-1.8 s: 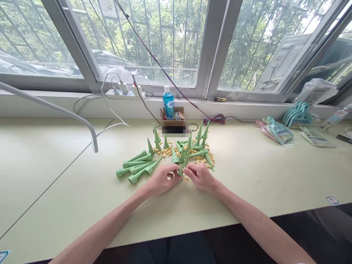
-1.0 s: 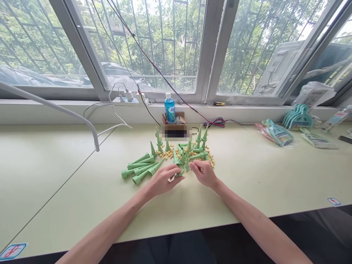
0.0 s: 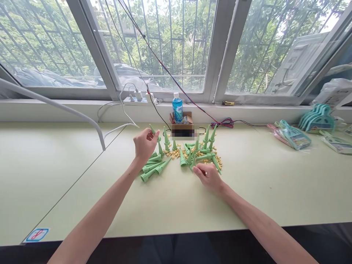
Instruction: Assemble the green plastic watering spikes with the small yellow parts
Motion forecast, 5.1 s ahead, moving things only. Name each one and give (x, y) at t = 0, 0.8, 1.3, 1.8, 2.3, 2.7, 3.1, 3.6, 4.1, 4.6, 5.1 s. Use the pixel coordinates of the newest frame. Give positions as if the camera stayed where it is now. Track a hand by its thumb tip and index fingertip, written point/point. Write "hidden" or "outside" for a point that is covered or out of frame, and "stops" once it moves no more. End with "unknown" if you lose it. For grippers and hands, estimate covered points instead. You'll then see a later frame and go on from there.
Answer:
green plastic watering spike: (154, 133) (158, 139) (160, 140) stops
green plastic watering spike: (162, 167) (162, 167) (162, 167) (162, 167) (162, 167) (162, 167) (162, 167) hidden hidden hidden (179, 169)
left hand: (159, 132)/(153, 139) (163, 139)/(157, 147) (165, 139)/(160, 147) (163, 140)/(159, 145) (183, 159)/(182, 163) (189, 169)/(187, 177) (190, 171)/(187, 178) (173, 159)/(172, 162) (171, 161)/(172, 162) (169, 164)/(173, 166) (180, 158)/(181, 158)
right hand: (194, 167)/(203, 177) (194, 168)/(202, 178) (194, 168)/(204, 177) (197, 165)/(204, 175) (206, 159)/(206, 163) (205, 163)/(206, 164) (204, 164)/(206, 163) (205, 164)/(207, 164) (205, 165)/(206, 165) (204, 163)/(207, 164) (199, 167)/(202, 172)

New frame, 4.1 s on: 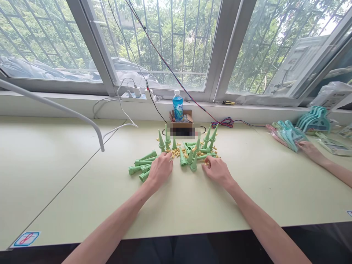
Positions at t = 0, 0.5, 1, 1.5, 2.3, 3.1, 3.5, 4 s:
green plastic watering spike: hidden hidden (179, 169) (185, 165) (187, 166) (187, 166) (186, 165) (188, 173)
left hand: (171, 160)/(171, 161) (168, 163)/(172, 165) (180, 157)/(181, 157) (188, 167)/(184, 173) (192, 168)/(193, 169) (191, 170)/(191, 173) (192, 173)/(190, 176) (189, 178)/(185, 183)
right hand: (205, 164)/(205, 164) (204, 163)/(207, 164) (199, 167)/(203, 171) (194, 168)/(195, 173) (195, 168)/(196, 171) (195, 167)/(195, 172) (194, 168)/(195, 175) (192, 170)/(196, 178)

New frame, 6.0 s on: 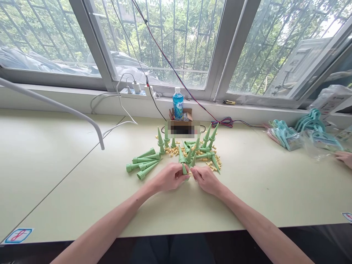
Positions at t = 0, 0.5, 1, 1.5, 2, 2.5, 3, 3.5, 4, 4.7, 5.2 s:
small yellow valve: (190, 173) (190, 173) (191, 172) (190, 171) (189, 171) (190, 172) (191, 170) (192, 166) (191, 168) hidden hidden
left hand: (188, 176)/(187, 179) (190, 173)/(189, 175) (190, 178)/(188, 181) (189, 176)/(190, 177) (190, 173)/(189, 175) (191, 174)/(190, 177) (189, 174)/(191, 174) (185, 164)/(185, 165) (189, 165)/(181, 179) (188, 169)/(189, 173) (182, 162)/(181, 176)
right hand: (192, 168)/(198, 180) (190, 171)/(198, 179) (191, 168)/(201, 178) (191, 169)/(201, 178) (190, 168)/(194, 175) (191, 169)/(197, 179) (192, 168)/(196, 178) (193, 166)/(196, 175) (193, 168)/(193, 176) (195, 169)/(199, 178) (198, 164)/(200, 175)

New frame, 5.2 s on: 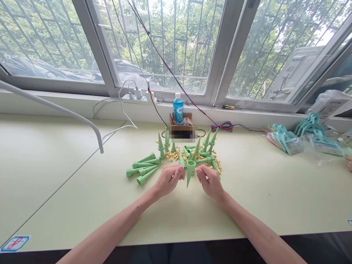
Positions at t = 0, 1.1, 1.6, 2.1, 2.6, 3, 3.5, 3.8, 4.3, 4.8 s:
green plastic watering spike: (190, 171) (187, 174) (189, 173) (189, 170) (190, 180) (189, 173) (189, 170) (190, 174) (189, 169) (191, 168)
left hand: (183, 167)/(181, 181) (191, 180)/(184, 186) (191, 179)/(192, 177) (182, 161)/(184, 180) (194, 178)/(182, 179) (192, 175)/(188, 170) (186, 164)/(188, 186) (189, 169)/(185, 186) (191, 181)/(183, 181) (182, 161)/(184, 175)
right hand: (199, 169)/(201, 180) (195, 174)/(198, 183) (194, 171)/(200, 181) (196, 169)/(196, 177) (195, 171)/(199, 179) (196, 170)/(199, 180) (196, 170)/(194, 177) (196, 171)/(193, 177) (195, 171)/(200, 181) (197, 168)/(197, 176)

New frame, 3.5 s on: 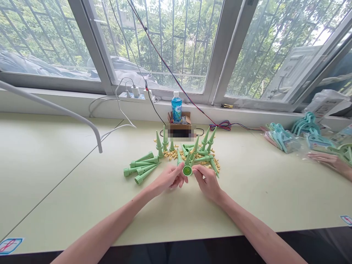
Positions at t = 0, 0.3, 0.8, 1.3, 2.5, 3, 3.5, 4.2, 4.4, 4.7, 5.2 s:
green plastic watering spike: (188, 169) (188, 173) (187, 168) (189, 167) (187, 174) (189, 172) (189, 174) (188, 172) (189, 171) (191, 174) (188, 179)
left hand: (185, 163)/(186, 185) (187, 168)/(183, 185) (190, 180)/(181, 180) (181, 160)/(182, 174) (190, 175)/(186, 174) (191, 179)/(189, 172) (187, 168)/(184, 185) (190, 179)/(193, 173) (190, 174)/(189, 165) (187, 165)/(185, 181) (192, 178)/(188, 174)
right hand: (195, 169)/(193, 176) (194, 170)/(192, 176) (193, 170)/(198, 180) (196, 167)/(195, 175) (194, 169)/(197, 180) (195, 169)/(198, 179) (195, 169)/(193, 177) (194, 170)/(199, 180) (196, 168)/(197, 177) (196, 168)/(194, 176) (193, 170)/(199, 181)

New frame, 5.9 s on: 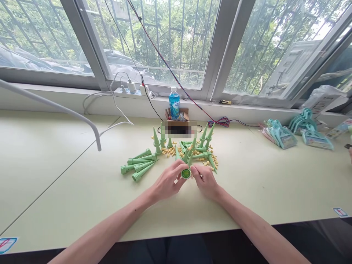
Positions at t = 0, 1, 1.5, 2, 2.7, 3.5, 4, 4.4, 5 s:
left hand: (186, 176)/(189, 173) (190, 174)/(188, 177) (190, 174)/(189, 169) (188, 166)/(184, 182) (192, 176)/(187, 169) (189, 167)/(187, 163) stops
right hand: (192, 167)/(197, 179) (192, 167)/(194, 177) (192, 165)/(197, 176) (193, 164)/(193, 172) (195, 164)/(198, 176) (190, 167)/(192, 175) stops

